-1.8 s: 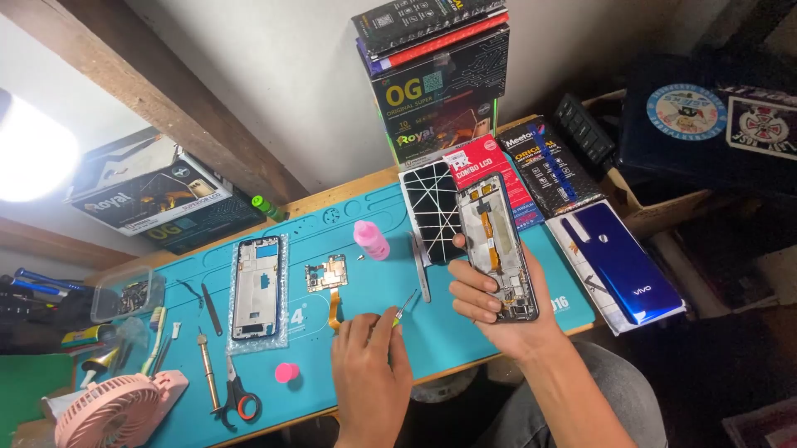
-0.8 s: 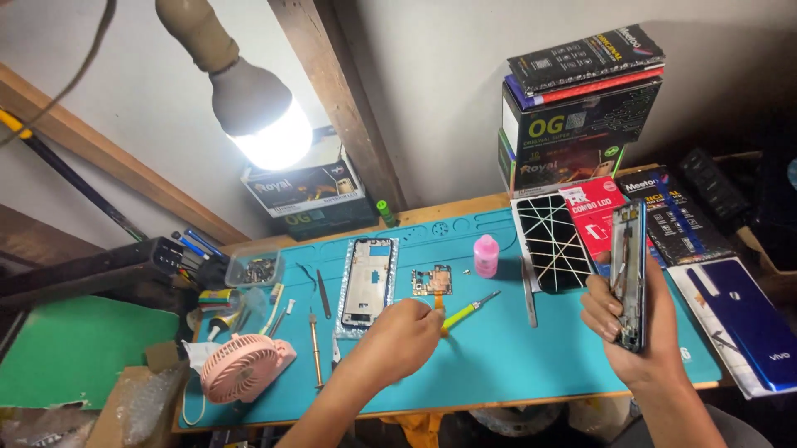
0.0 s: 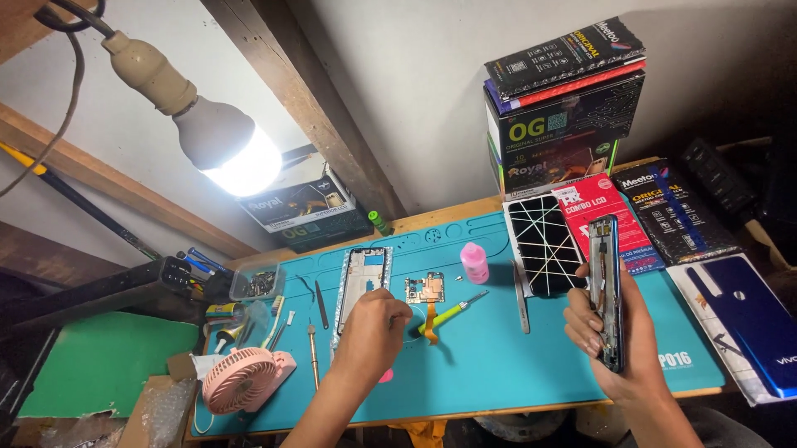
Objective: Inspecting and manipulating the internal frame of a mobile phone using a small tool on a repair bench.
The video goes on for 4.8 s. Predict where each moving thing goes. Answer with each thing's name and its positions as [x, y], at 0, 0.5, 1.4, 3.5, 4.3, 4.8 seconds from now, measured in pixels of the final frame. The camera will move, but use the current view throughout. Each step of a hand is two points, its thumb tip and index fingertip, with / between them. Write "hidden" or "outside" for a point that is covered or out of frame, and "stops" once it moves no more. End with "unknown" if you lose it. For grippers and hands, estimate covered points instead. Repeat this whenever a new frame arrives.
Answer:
opened phone frame with screen: [605, 292] [601, 293] [600, 294] [576, 312] [610, 308] [613, 310]
pink bottle cap: [387, 375] [387, 375] hidden hidden [428, 266] [477, 249]
left hand: [397, 315]/[410, 322] [392, 307]/[405, 305] [390, 316]/[402, 318] [331, 421]/[329, 402] [434, 276]/[434, 257] [467, 255]/[474, 243]
right hand: [619, 268]/[576, 279] [613, 268]/[570, 278] [611, 268]/[570, 280] [646, 298]/[560, 265] [656, 270]/[579, 263] [651, 274]/[579, 260]

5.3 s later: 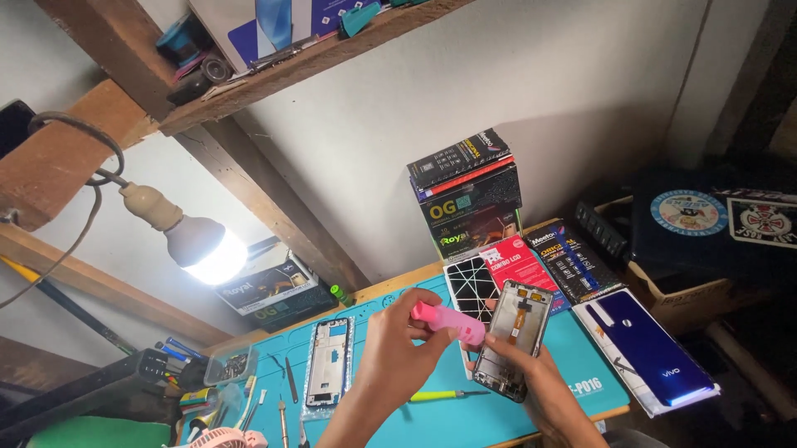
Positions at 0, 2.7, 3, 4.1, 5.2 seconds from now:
opened phone frame with screen: [513, 339] hidden [464, 345] [460, 376] [472, 349]
small pink bottle: [456, 325] [236, 326] stops
pink bottle cap: [423, 314] [217, 317] stops
left hand: [454, 328]/[445, 309] [208, 321]/[208, 317] [340, 388]/[354, 383] [404, 417]/[398, 397] [415, 392]/[394, 385]

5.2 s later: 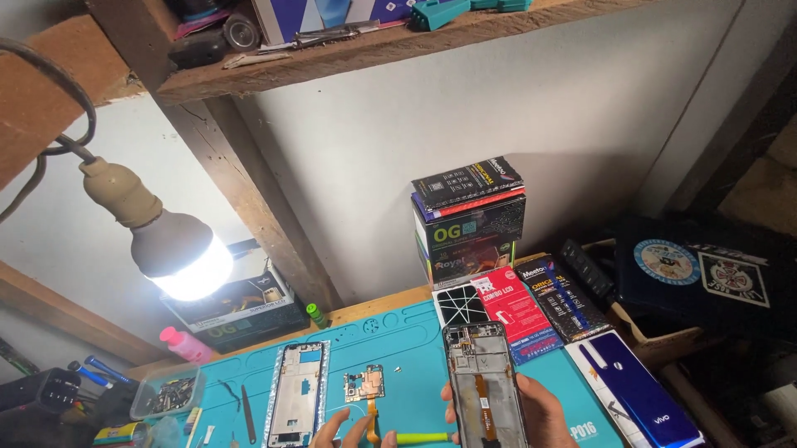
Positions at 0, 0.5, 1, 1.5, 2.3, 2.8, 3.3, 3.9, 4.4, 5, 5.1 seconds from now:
opened phone frame with screen: [486, 392] [486, 395] [486, 398] [487, 397] [494, 407] [510, 416] [513, 415] [467, 436] [471, 422] [481, 409] [482, 409]
green-handled screwdriver: [423, 438] [423, 438] [423, 438] [423, 438] [428, 438] [403, 436] [418, 439] stops
slim metal screwdriver: outside outside outside outside outside outside outside outside outside [404, 414] [405, 413]
left hand: [393, 430]/[369, 420] [390, 430]/[368, 421] [390, 430]/[370, 422] [390, 430]/[370, 424] [427, 436]/[420, 437] outside outside outside outside/[300, 444] [408, 412]/[413, 406] [409, 412]/[413, 406]
right hand: [513, 366]/[454, 365] [515, 373]/[453, 369] [515, 376]/[453, 376] [516, 377]/[453, 379] [520, 376]/[455, 386] [532, 376]/[465, 381] [529, 376]/[467, 385] [480, 395]/[429, 403] [488, 386]/[432, 396] [497, 378]/[443, 380] [497, 377]/[443, 382]

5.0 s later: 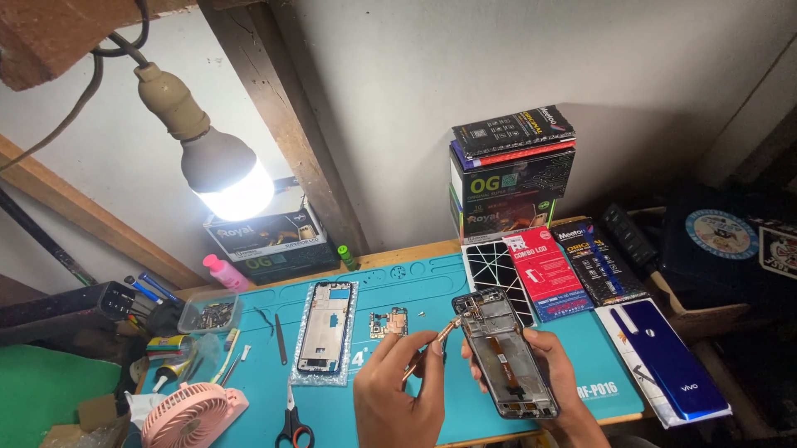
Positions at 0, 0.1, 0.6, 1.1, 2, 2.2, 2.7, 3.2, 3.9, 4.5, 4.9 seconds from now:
slim metal screwdriver: [430, 347] [432, 346] [432, 346] [453, 335] [450, 338] [450, 340] [460, 338] [460, 337] [424, 348] hidden hidden
left hand: [435, 344]/[439, 339] [436, 344]/[440, 340] [438, 343]/[442, 339] [440, 353]/[448, 333] [453, 340]/[438, 334] [461, 341]/[442, 331] [456, 338]/[445, 341] [456, 336]/[444, 347] [421, 356]/[418, 336] [357, 376]/[357, 390] [362, 367]/[358, 388]
right hand: [524, 325]/[468, 324] [524, 325]/[468, 326] [523, 328]/[468, 329] [516, 333]/[472, 327] [513, 331]/[469, 330] [513, 331]/[470, 326] [514, 331]/[471, 327] [517, 331]/[472, 325] [528, 328]/[484, 319] stops

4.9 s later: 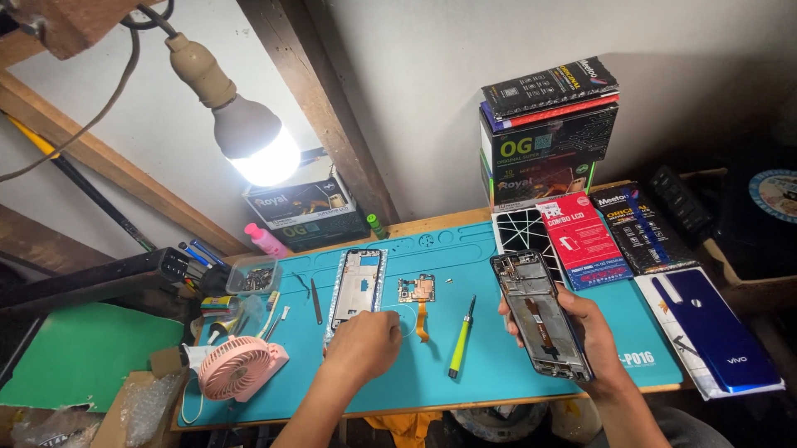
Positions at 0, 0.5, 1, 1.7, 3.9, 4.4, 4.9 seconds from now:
opened phone frame with screen: [540, 315] [545, 313] [541, 316] [542, 314] [409, 377] [426, 295] [473, 328]
left hand: [389, 326]/[386, 345] [386, 314]/[385, 328] [384, 324]/[386, 340] [381, 332]/[392, 320] [423, 354]/[426, 352] unknown
right hand: [558, 290]/[509, 284] [565, 287]/[515, 279] [560, 290]/[510, 283] [561, 289]/[510, 280] [442, 362]/[383, 335] [462, 272]/[410, 254] [502, 291]/[446, 294]

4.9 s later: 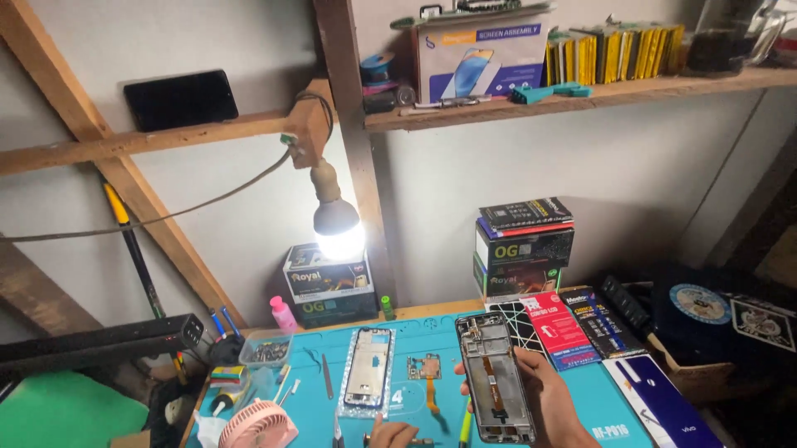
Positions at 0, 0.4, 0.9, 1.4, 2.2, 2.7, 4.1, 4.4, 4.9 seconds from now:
opened phone frame with screen: [494, 377] [506, 394] [510, 386] [513, 389] [528, 393] [529, 397] [541, 392] stops
slim metal screwdriver: [417, 441] [399, 436] stops
left hand: [427, 438]/[417, 428] [460, 374]/[456, 359] [491, 353]/[483, 338] [492, 348]/[486, 338] [503, 351]/[504, 346] [499, 350]/[500, 352] [503, 355]/[498, 345] stops
right hand: [517, 345]/[470, 351] [524, 365]/[484, 366] [526, 369]/[496, 361] [530, 376]/[496, 360] [539, 371]/[497, 359] [534, 375]/[497, 365] [560, 362]/[507, 367] [557, 367]/[506, 371] [558, 367]/[506, 383]

